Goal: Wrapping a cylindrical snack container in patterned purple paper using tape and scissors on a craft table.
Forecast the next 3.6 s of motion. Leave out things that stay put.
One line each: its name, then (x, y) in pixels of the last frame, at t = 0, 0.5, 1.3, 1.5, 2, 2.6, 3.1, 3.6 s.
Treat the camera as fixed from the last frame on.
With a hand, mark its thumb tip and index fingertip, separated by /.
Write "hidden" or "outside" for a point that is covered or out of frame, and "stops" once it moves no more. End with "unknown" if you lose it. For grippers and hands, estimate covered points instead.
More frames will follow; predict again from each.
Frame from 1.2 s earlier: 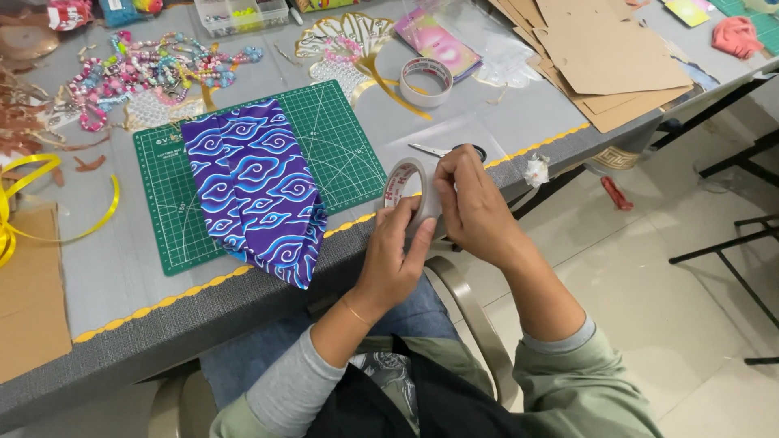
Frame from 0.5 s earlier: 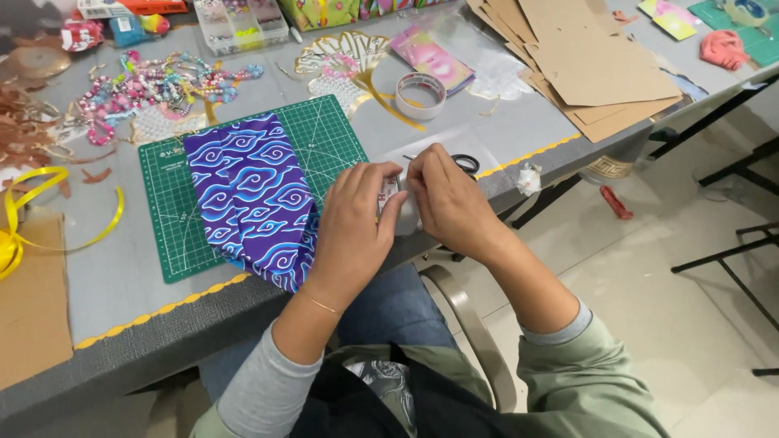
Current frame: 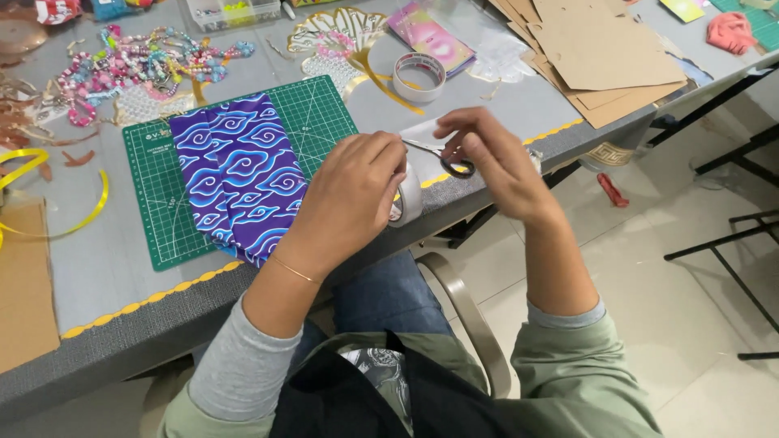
clear tape roll: (405, 195) (392, 195) (395, 204) (395, 202) (395, 197) (396, 197) (422, 166) (395, 184)
black-handled scissors: (443, 155) (448, 149) (439, 172) (440, 169) (463, 164) (439, 148) (450, 158) (450, 158)
left hand: (403, 172)/(401, 176) (383, 172)/(384, 174) (389, 175)/(390, 178) (386, 173)/(389, 176) (380, 162)/(382, 166) (381, 169)/(381, 173) (354, 231)/(361, 232) (357, 277)/(362, 283)
right hand: (466, 136)/(440, 126) (465, 159)/(459, 140) (456, 184)/(440, 155) (457, 179)/(442, 155) (460, 182)/(451, 142) (446, 167)/(441, 155) (407, 195)/(409, 169) (375, 289)/(377, 269)

